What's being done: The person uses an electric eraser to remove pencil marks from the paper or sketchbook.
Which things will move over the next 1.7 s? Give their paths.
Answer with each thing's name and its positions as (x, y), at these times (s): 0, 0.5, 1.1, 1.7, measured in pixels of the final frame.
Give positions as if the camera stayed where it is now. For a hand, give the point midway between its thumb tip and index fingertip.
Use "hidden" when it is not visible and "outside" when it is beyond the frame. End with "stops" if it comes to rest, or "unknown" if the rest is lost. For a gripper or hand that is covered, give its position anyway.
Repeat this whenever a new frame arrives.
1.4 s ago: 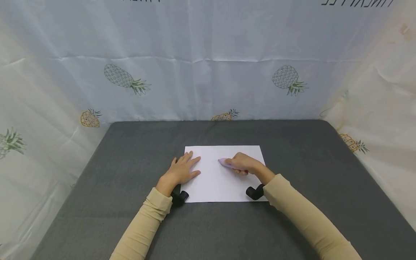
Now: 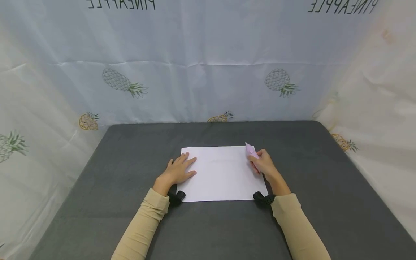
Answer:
lilac electric eraser: (252, 154) (266, 159) (269, 163) (268, 164)
right hand: (253, 158) (264, 160) (268, 163) (269, 164)

